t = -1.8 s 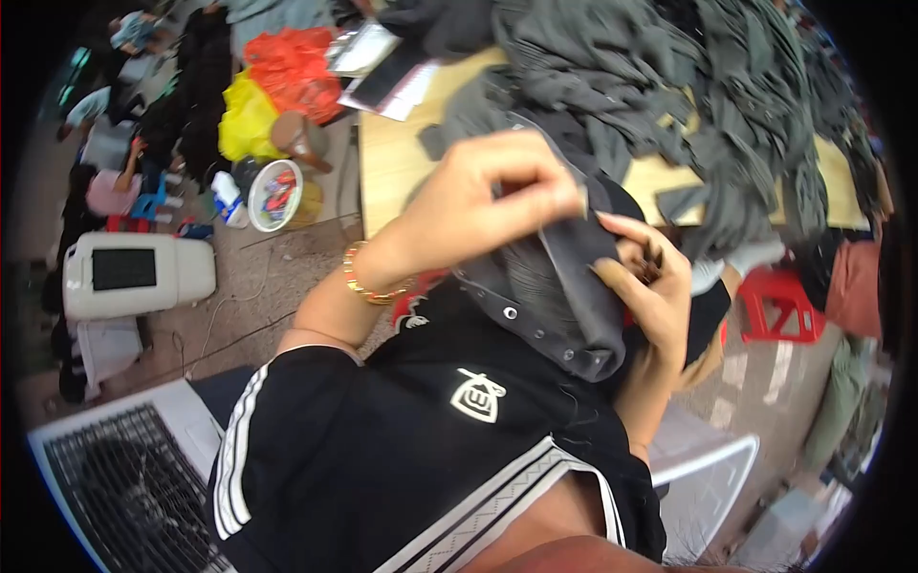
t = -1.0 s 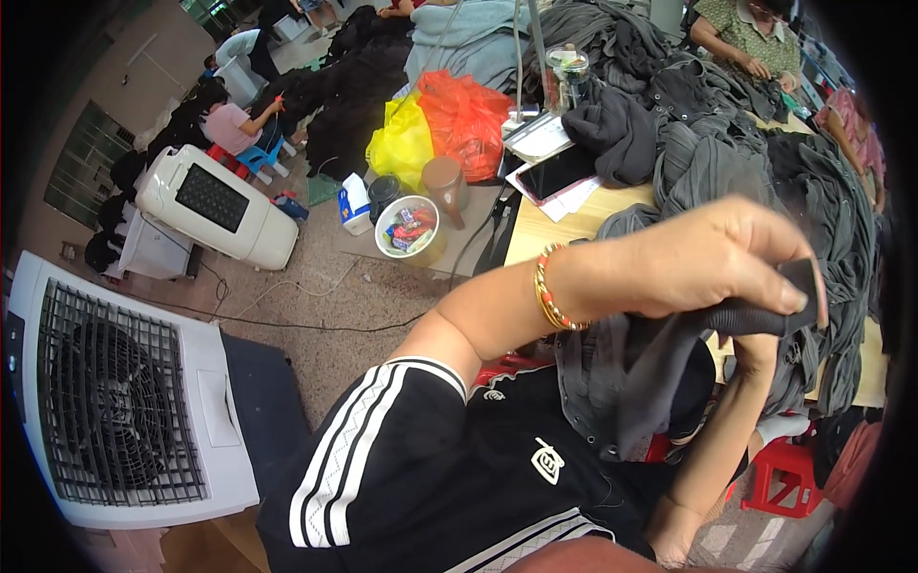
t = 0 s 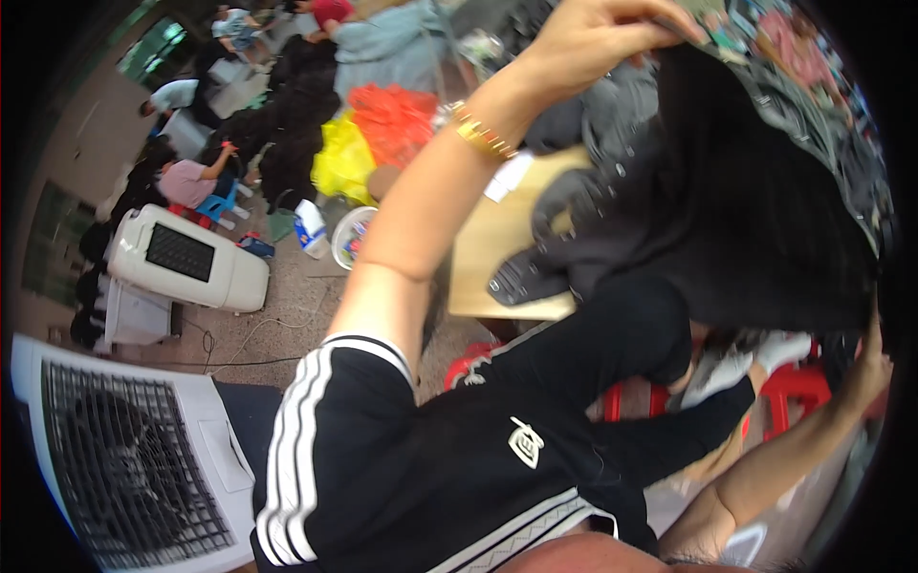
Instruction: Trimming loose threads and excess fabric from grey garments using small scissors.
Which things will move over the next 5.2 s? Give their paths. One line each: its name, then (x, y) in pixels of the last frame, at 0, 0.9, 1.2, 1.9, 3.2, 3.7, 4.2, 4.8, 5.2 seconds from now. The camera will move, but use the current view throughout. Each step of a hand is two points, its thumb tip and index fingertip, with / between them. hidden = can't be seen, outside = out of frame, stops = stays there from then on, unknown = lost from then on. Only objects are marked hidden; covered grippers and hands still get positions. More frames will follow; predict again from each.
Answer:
grey ribbed garment with hooks and eyelets: (717, 208) (634, 304) (646, 304) (646, 303) (643, 288) (638, 290) (638, 285) (637, 285) (652, 301)
small thread snips: hidden (711, 415) (720, 417) (656, 393) (672, 349) (659, 340) (636, 323) (626, 315) (680, 343)
left hand: (672, 38)/(694, 35) (568, 317)/(591, 330) (594, 316)/(615, 300) (600, 323)/(621, 302) (616, 315)/(632, 308) (604, 304)/(613, 296) (607, 298)/(612, 292) (607, 295)/(609, 293) (615, 310)/(634, 289)

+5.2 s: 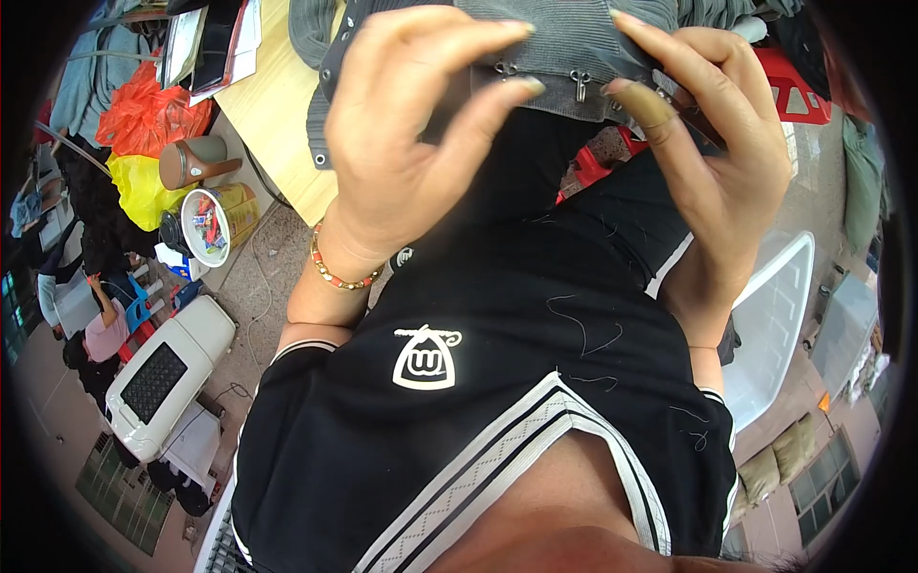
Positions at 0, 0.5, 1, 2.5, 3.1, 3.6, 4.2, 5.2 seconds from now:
grey ribbed garment with hooks and eyelets: (559, 32) (556, 30) (552, 32) (504, 27) (507, 26) (557, 42) (601, 43) (602, 45)
small thread snips: (660, 86) (653, 103) (615, 104) (547, 83) (548, 88) (716, 77) (706, 133) (641, 120)
left hand: (502, 81)/(509, 30) (521, 82)/(529, 71) (526, 99)/(529, 86) (465, 73)/(464, 53) (472, 74)/(470, 56) (495, 82)/(470, 53) (541, 87)/(575, 70) (568, 102)/(577, 81)
right hand: (616, 100)/(620, 28) (619, 114)/(623, 47) (596, 124)/(585, 61) (574, 116)/(557, 60) (573, 117)/(559, 62) (660, 79)/(675, 17) (659, 126)/(673, 70) (624, 130)/(635, 80)

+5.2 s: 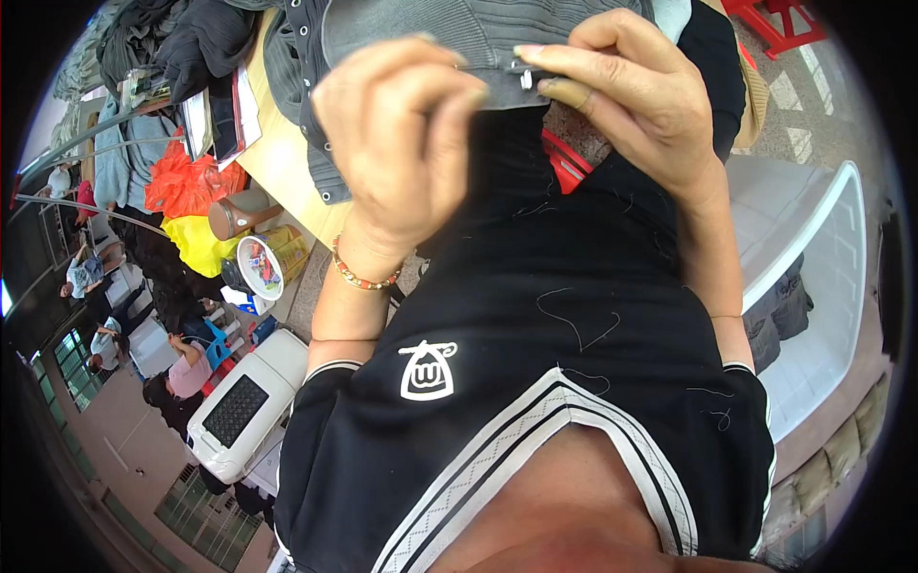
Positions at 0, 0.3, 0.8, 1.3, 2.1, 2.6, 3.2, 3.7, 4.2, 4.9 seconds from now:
grey ribbed garment with hooks and eyelets: (480, 23) (463, 34) (444, 43) (438, 39) (413, 55) (421, 64) (378, 72) (385, 69) (387, 69) (380, 73)
small thread snips: (562, 76) (611, 70) (582, 54) (569, 64) (460, 95) (553, 53) (433, 81) (412, 90) (421, 86) (406, 94)
left hand: (479, 89)/(466, 69) (373, 56)/(375, 33) (344, 70)/(342, 51) (431, 100)/(419, 79) (421, 113)/(401, 105) (395, 143)/(383, 134) (361, 119)/(361, 110) (360, 112)/(363, 100) (359, 112)/(361, 102) (369, 113)/(370, 103)
right hand: (556, 92)/(529, 40) (571, 79)/(552, 30) (556, 74)/(535, 21) (546, 80)/(518, 27) (491, 110)/(428, 75) (538, 70)/(501, 25) (450, 104)/(422, 69) (441, 108)/(410, 77) (434, 106)/(406, 76) (433, 103)/(410, 79)

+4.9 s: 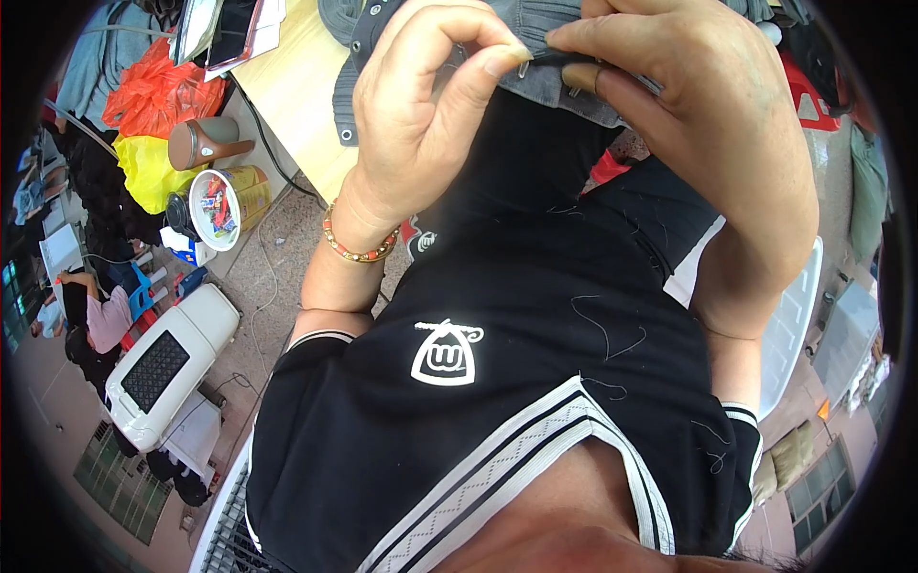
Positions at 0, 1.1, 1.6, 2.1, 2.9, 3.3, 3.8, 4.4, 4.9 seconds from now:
grey ribbed garment with hooks and eyelets: (528, 20) (607, 46) (601, 46) (607, 51) (596, 48) (566, 30) (581, 26) (576, 30) (618, 51)
small thread snips: (577, 59) (677, 127) (677, 127) (666, 126) (708, 121) (685, 110) (669, 114) (612, 97) (708, 119)
left hand: (490, 54)/(494, 45) (568, 91)/(585, 81) (567, 103)/(590, 88) (569, 103)/(588, 93) (532, 50)/(529, 16) (474, 21)/outside (521, 55)/(538, 38) (553, 98)/(562, 82) (565, 105)/(610, 73)
right hand: (603, 84)/(590, 48) (646, 141)/(662, 85) (645, 137)/(666, 85) (638, 135)/(657, 88) (665, 113)/(690, 74) (654, 118)/(671, 72) (635, 122)/(655, 69) (615, 116)/(611, 66) (670, 121)/(691, 77)

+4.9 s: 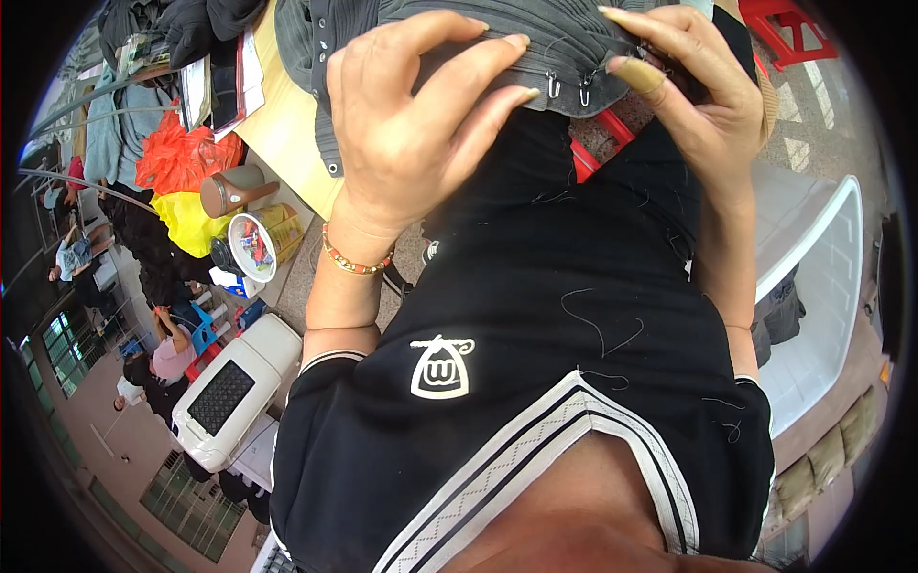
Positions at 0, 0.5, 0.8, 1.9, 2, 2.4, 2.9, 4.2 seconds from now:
grey ribbed garment with hooks and eyelets: (524, 20) (521, 25) (519, 26) (498, 6) outside outside (470, 7) outside
small thread snips: (648, 54) (617, 89) (596, 86) (641, 62) (630, 61) (626, 83) (591, 86) (648, 122)
left hand: (499, 92)/(514, 46) (497, 76)/(501, 66) (493, 71)/(499, 60) (392, 13)/outside (406, 11)/outside (386, 24)/(383, 6) (481, 79)/(470, 65) (479, 68)/(472, 56)
right hand: (608, 71)/(611, 15) (597, 109)/(583, 56) (585, 98)/(567, 54) (611, 72)/(612, 27) (601, 80)/(602, 29) (594, 93)/(582, 25) (569, 74)/(526, 33) (649, 119)/(616, 87)

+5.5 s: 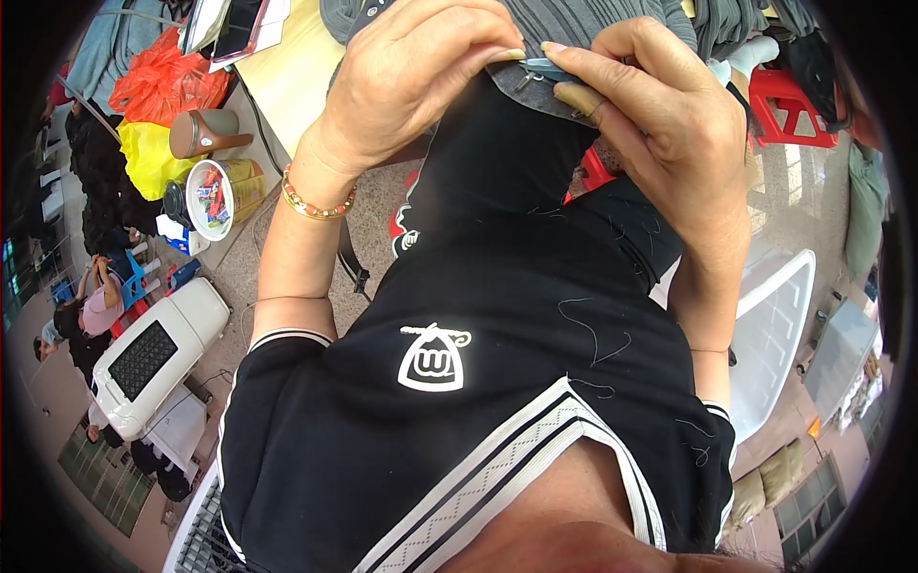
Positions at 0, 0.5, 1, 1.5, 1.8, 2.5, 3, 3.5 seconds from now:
grey ribbed garment with hooks and eyelets: (559, 23) outside outside (557, 46) (587, 56) (597, 67) (596, 67) (573, 47)
small thread snips: (562, 73) (574, 45) (533, 35) (670, 54) (691, 81) (640, 134) (626, 114) hidden
left hand: (506, 28)/(528, 26) (461, 15)/(472, 9) (468, 15)/(473, 9) (494, 64)/(491, 30) (532, 99)/(567, 72) (554, 99)/(573, 96) (547, 59)/(544, 44) (469, 13)/outside
right hand: (576, 95)/(550, 45) (579, 69)/(549, 15) (550, 61)/(534, 14) (623, 65)/(623, 9) (645, 81)/(654, 31) (626, 145)/(627, 92) (619, 137)/(634, 89) (673, 2)/(672, 2)

